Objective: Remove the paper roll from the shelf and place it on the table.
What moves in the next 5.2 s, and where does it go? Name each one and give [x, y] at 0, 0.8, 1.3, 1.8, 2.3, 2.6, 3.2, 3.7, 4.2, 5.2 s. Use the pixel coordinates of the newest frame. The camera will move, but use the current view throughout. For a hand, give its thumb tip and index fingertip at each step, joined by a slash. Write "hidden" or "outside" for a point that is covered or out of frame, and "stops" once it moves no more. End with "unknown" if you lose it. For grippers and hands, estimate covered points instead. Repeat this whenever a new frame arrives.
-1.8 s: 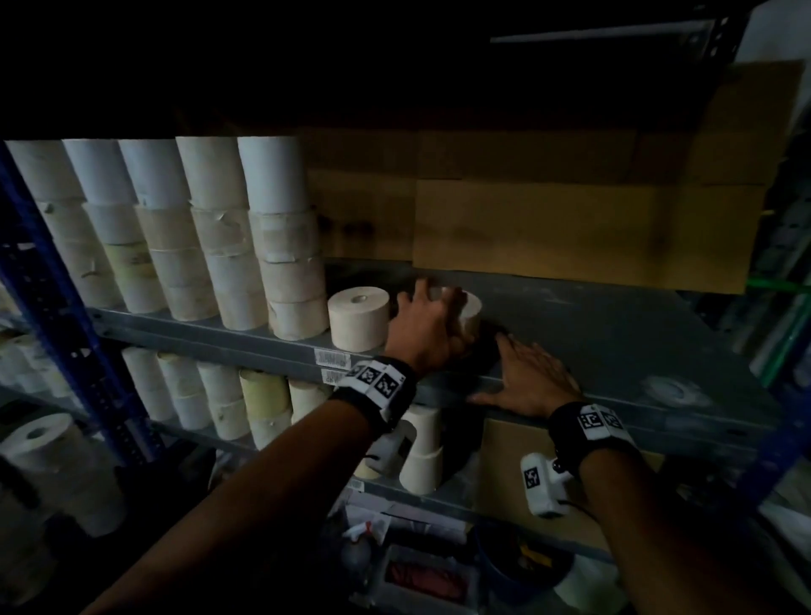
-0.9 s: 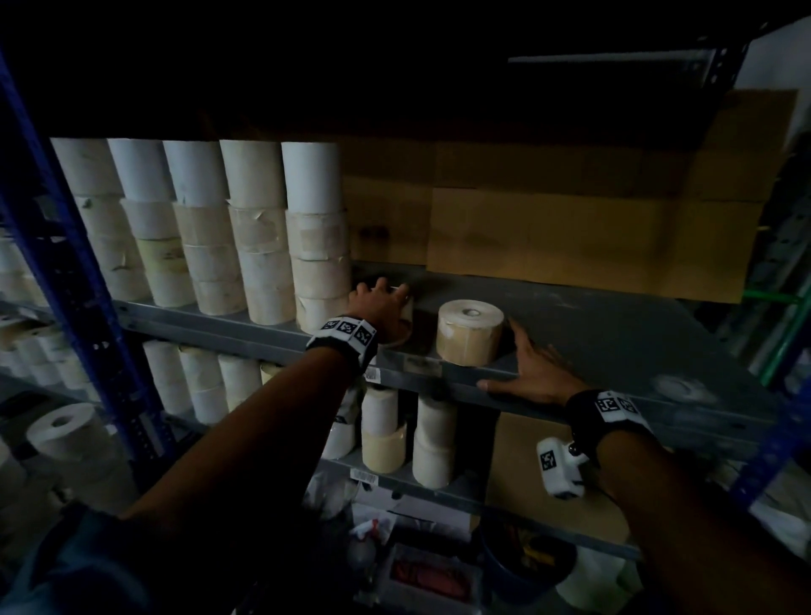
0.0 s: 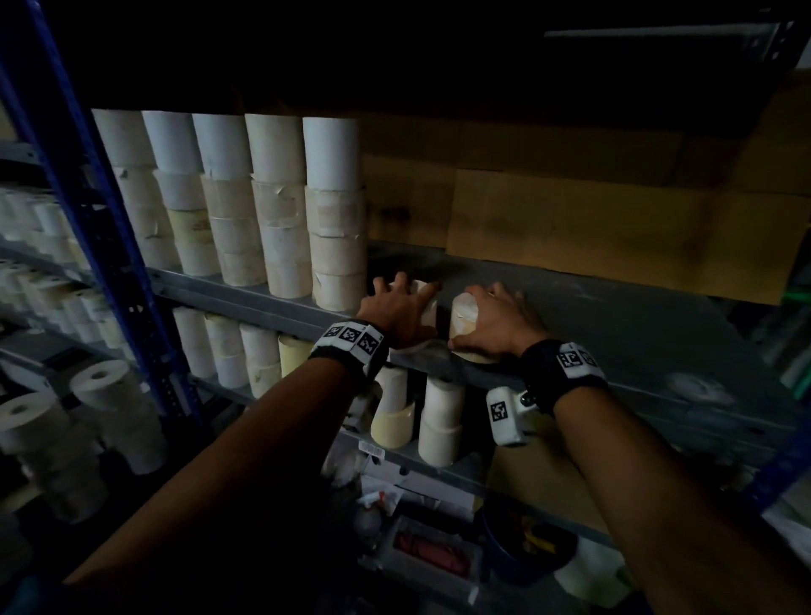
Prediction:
tan paper roll: [474, 325] outside outside outside outside outside outside outside outside outside
cream paper roll: [416, 312] outside outside outside outside outside outside outside outside hidden
left hand: [436, 333]/[435, 284] outside outside outside outside outside outside outside outside outside
right hand: [448, 345]/[468, 290] outside outside/[163, 605] outside/[10, 593] outside outside outside outside outside outside/[442, 598]

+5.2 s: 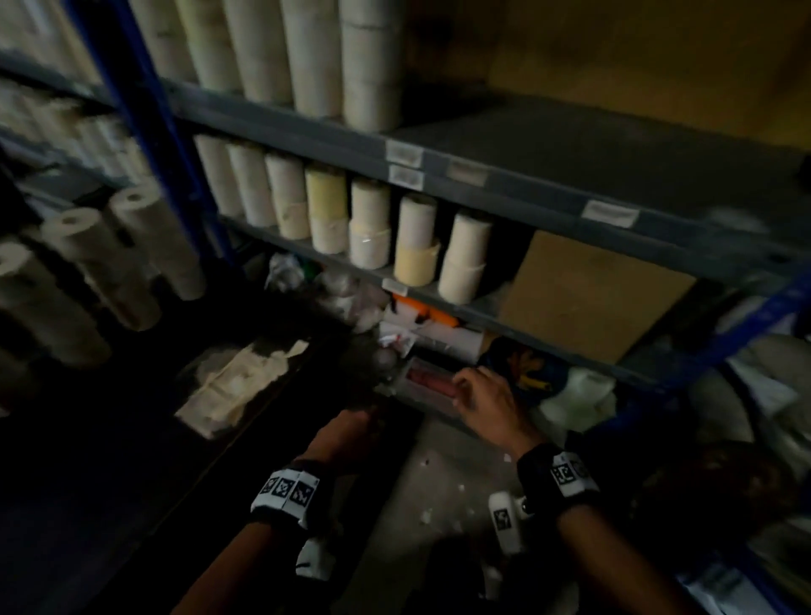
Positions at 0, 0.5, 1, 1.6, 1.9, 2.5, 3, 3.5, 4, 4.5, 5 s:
tall white paper roll: hidden outside outside outside [492, 60] [510, 113] [506, 129] [515, 125] [539, 141] [503, 175] [310, 353]
cream paper roll: [371, 13] [371, 13] [371, 13] [371, 13] [371, 13] [371, 13] outside outside [462, 134] [431, 176] [224, 369]
left hand: [385, 437]/[385, 421] [434, 213]/[433, 191] outside outside [499, 108]/[501, 34] [482, 36]/[471, 7] [415, 10]/outside [454, 30]/outside [486, 149]/[498, 102] [450, 214]/[453, 157] [262, 376]/[237, 331]
right hand: [454, 402]/[455, 384] [482, 199]/[482, 163] [431, 163]/[449, 124] [436, 157]/[463, 123] [472, 163]/[509, 146] [486, 88]/[538, 31] [471, 117]/[493, 87] [486, 115]/[509, 84] [508, 148]/[522, 94] [475, 194]/[486, 130] [287, 370]/[282, 322]

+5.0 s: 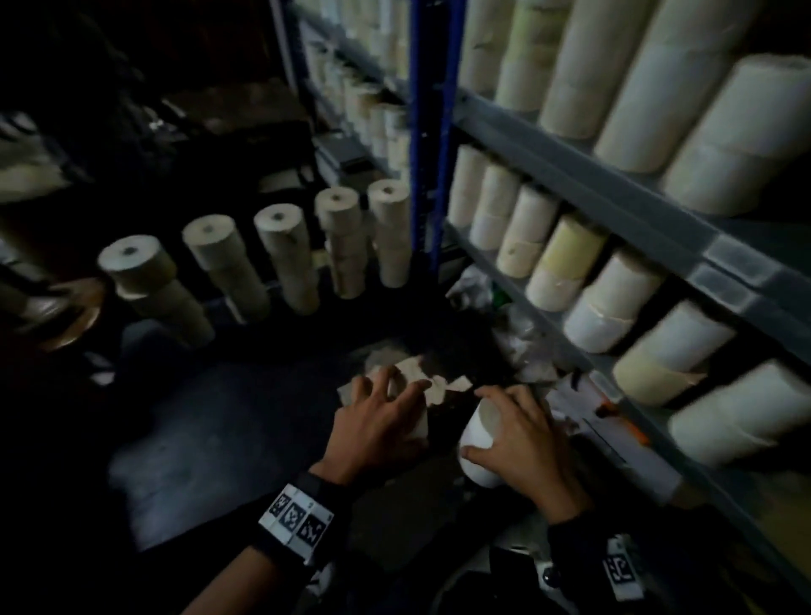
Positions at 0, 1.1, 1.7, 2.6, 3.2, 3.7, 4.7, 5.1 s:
tall white paper roll: [488, 443] [414, 300] stops
cream paper roll: [400, 416] [341, 324] [415, 260] [420, 273] stops
cream paper roll: [764, 108] [764, 108] [764, 108] [764, 108] [764, 108] outside outside outside
left hand: [432, 447]/[429, 382] [364, 342]/[351, 312] [427, 280]/[417, 247] [418, 396]/[411, 389] [580, 382]/[580, 358] outside outside outside
right hand: [458, 455]/[475, 393] [407, 308]/[407, 279] [453, 371]/[452, 338] [456, 413]/[451, 394] [658, 400]/[665, 369] outside outside outside

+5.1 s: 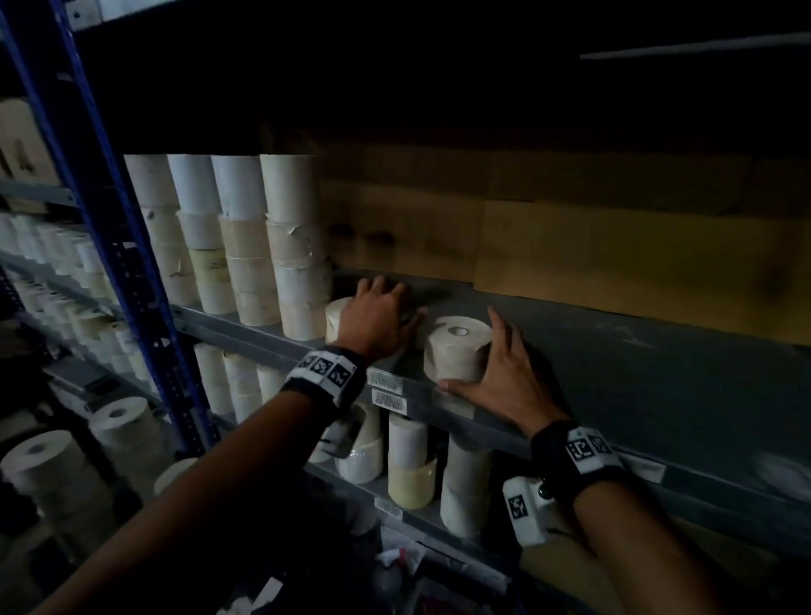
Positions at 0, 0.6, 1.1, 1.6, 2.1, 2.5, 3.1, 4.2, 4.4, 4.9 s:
cream paper roll: [457, 349] [449, 352] [422, 462] outside [187, 538] [176, 461] [182, 466] stops
cream paper roll: [347, 320] [372, 344] [355, 462] outside outside [78, 590] [134, 448] [162, 440] stops
left hand: [424, 313]/[402, 295] [401, 353]/[390, 308] [376, 502]/[369, 427] outside outside [109, 597]/[84, 562] [159, 459]/[138, 425] outside outside [308, 446]/[305, 419]
right hand: [439, 384]/[495, 308] [420, 364]/[445, 316] [394, 497]/[412, 408] outside/[262, 595] [149, 567]/[171, 498] [151, 484]/[164, 436] [222, 487]/[217, 459] outside outside [373, 410]/[369, 381]

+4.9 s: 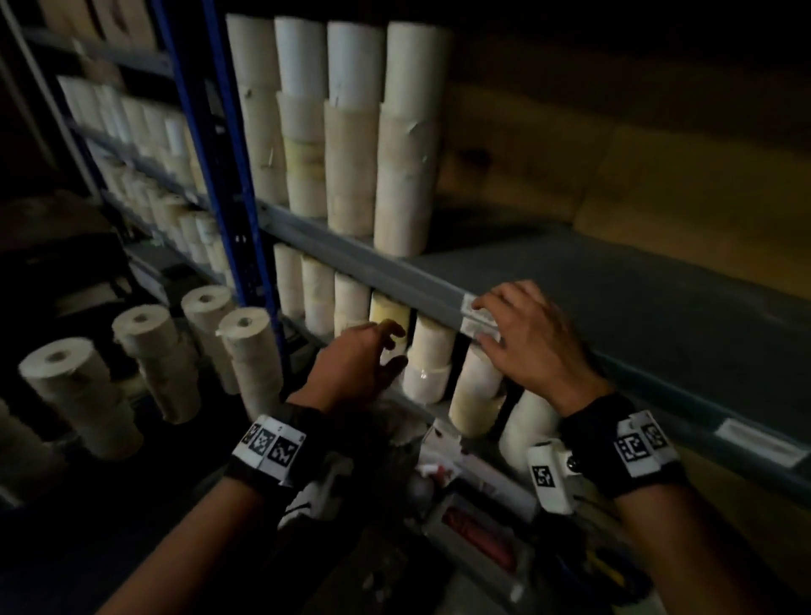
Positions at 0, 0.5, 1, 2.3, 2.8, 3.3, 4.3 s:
tall cream paper roll: [416, 70] [416, 70] [424, 72] [482, 256] [482, 256] [480, 257] [331, 528]
torn cream paper roll: [408, 146] [408, 146] [408, 146] [408, 146] [419, 137] [415, 132] [236, 561]
left hand: [406, 361]/[403, 335] [439, 197]/[429, 151] [447, 99]/[415, 27] [460, 165]/[448, 132] [437, 160]/[444, 121] [435, 151]/[442, 113] [271, 578]/[253, 517]
right hand: [478, 338]/[478, 308] [487, 324]/[495, 273] [486, 319]/[496, 270] [483, 322]/[521, 266] [456, 258]/[512, 197] [448, 256]/[485, 215] [312, 562]/[319, 494]

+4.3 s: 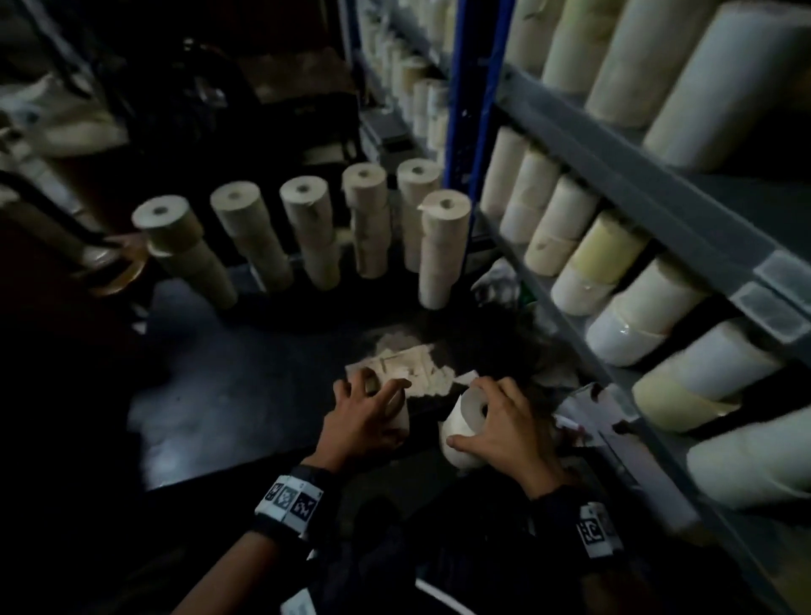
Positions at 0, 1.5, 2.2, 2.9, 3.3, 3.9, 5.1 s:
tall cream paper roll: [468, 427] [390, 301] [390, 301] [390, 301] [390, 301] hidden hidden
torn cream paper roll: [387, 408] [368, 266] [386, 257] [383, 266] [383, 266] hidden hidden
off-white paper roll: [741, 57] [741, 57] [741, 57] [741, 57] [741, 57] [778, 46] outside
left hand: [408, 437]/[409, 382] [385, 290]/[377, 255] [385, 291]/[383, 267] [385, 404]/[386, 393] [492, 333]/[498, 318] [773, 109]/[807, 1] outside
right hand: [445, 447]/[469, 394] [415, 234]/[412, 222] [448, 242]/[444, 206] [453, 421]/[454, 400] [625, 361]/[640, 323] [786, 287]/outside [768, 284]/outside

